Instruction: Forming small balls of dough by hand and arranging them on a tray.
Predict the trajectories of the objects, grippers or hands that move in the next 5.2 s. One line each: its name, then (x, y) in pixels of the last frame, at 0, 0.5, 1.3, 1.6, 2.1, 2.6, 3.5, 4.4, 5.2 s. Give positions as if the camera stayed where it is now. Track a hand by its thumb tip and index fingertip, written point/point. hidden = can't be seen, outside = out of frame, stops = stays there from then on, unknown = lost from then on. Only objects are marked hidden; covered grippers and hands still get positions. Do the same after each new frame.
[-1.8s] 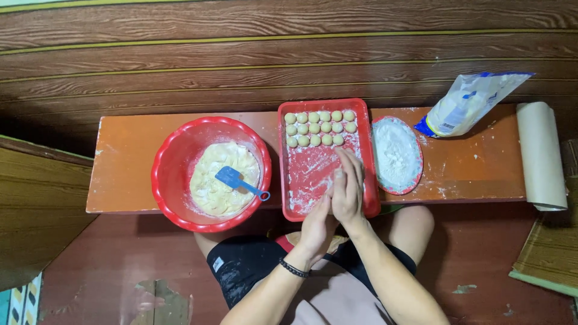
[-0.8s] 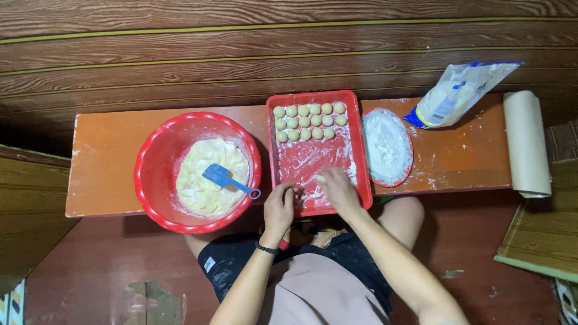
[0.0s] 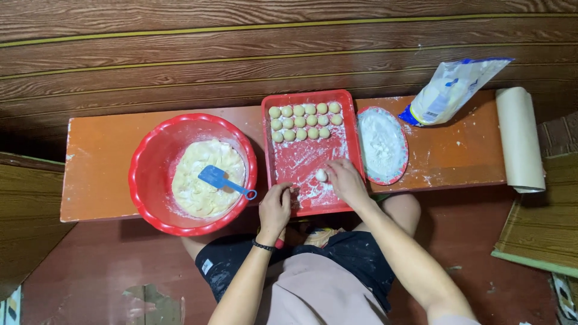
small pale dough ball: (322, 175) (310, 172) hidden hidden (291, 192) hidden hidden hidden (302, 193)
left hand: (287, 192)/(292, 187) (287, 192)/(292, 186) (286, 193)/(291, 187) (282, 193)/(289, 188) (261, 187)/(267, 181) (271, 190)/(275, 185) (319, 172)/(322, 162) (290, 170)/(300, 179) (297, 175)/(300, 168)
right hand: (327, 172)/(326, 164) (312, 177)/(310, 170) (318, 150)/(320, 150) (297, 196)/(289, 191) (292, 199)/(290, 190) (288, 203)/(283, 193) (312, 166)/(309, 150) (314, 173)/(311, 154) unknown

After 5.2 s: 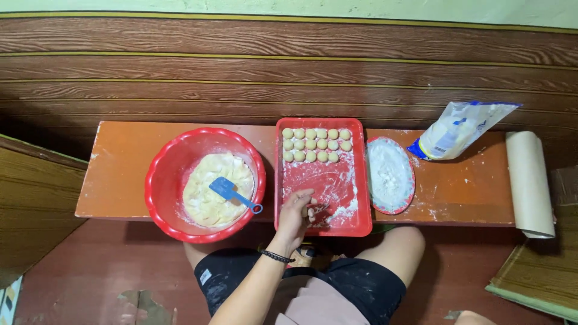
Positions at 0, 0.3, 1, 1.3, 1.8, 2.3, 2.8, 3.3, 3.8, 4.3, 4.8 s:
left hand: (307, 195)/(310, 188) (310, 196)/(313, 185) (332, 207)/(348, 205) (323, 197)/(331, 191) (306, 189)/(327, 183) (316, 198)/(331, 197) (317, 199)/(326, 189) (315, 198)/(329, 187) (309, 200)/(328, 189) (307, 193)/(327, 192) (320, 188)/(336, 185)

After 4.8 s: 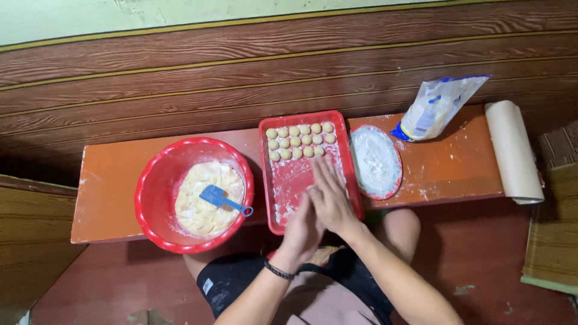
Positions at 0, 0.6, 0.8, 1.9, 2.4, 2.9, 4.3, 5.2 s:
left hand: (302, 190)/(319, 186) (282, 190)/(311, 181) (305, 204)/(319, 197) (311, 213)/(323, 195) (294, 197)/(317, 186) (275, 191)/(303, 181) (272, 184)/(302, 176) (292, 194)/(319, 192)
right hand: (306, 196)/(307, 168) (280, 232)/(279, 198) (301, 198)/(299, 165) (305, 205)/(300, 170) (291, 225)/(287, 179) (280, 238)/(276, 200) (277, 235)/(277, 194) (294, 211)/(297, 174)

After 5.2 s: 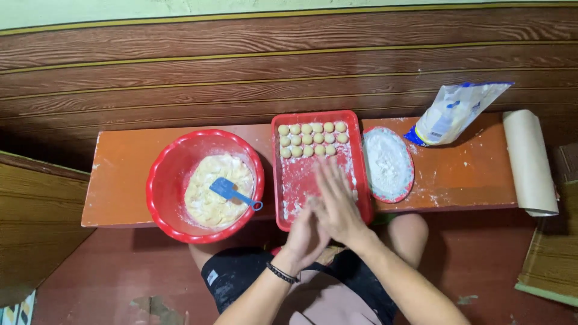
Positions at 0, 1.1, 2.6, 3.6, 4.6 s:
left hand: (306, 190)/(332, 189) (308, 196)/(332, 190) (291, 183)/(318, 169) (311, 194)/(321, 176) (323, 209)/(326, 204)
right hand: (307, 206)/(311, 170) (313, 204)/(316, 171) (294, 234)/(293, 193) (324, 214)/(322, 192) (332, 216)/(325, 196)

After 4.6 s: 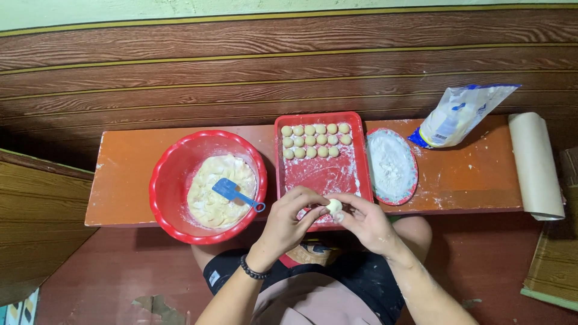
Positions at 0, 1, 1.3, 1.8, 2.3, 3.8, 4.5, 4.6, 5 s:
small pale dough ball: (334, 206) (332, 208) (330, 204) (331, 204) (332, 205) hidden hidden (314, 211) hidden
left hand: (326, 209)/(329, 204) (324, 208)/(327, 207) (314, 198)/(317, 197) (319, 202)/(320, 200) (307, 192)/(317, 191) (286, 193)/(328, 173) (305, 193)/(329, 183) (306, 182)/(318, 165) (288, 186)/(318, 169)
right hand: (334, 216)/(328, 195) (327, 221)/(322, 202) (329, 214)/(325, 196) (328, 214)/(327, 196) (328, 213)/(325, 197) (285, 240)/(279, 193) (299, 234)/(295, 179) (319, 213)/(309, 166) (299, 236)/(288, 190)

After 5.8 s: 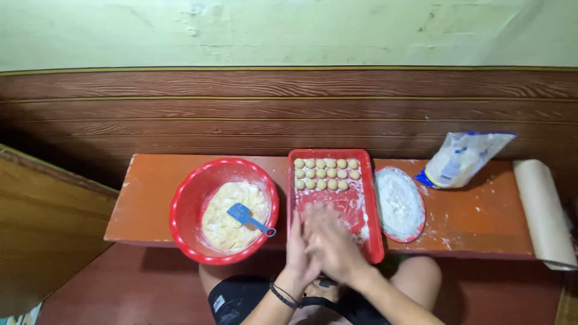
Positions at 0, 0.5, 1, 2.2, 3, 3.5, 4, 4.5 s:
small pale dough ball: hidden hidden hidden (334, 227) hidden hidden hidden (357, 179)
left hand: (295, 216)/(325, 209) (302, 208)/(331, 203) (312, 209)/(345, 202) (323, 215)/(336, 223) (328, 240)/(331, 238) stops
right hand: (309, 244)/(306, 209) (316, 222)/(315, 188) (308, 240)/(303, 202) (336, 235)/(334, 221) (357, 186)/(356, 175) (359, 183)/(358, 179) (346, 182)/(342, 175) (356, 184)/(355, 172)

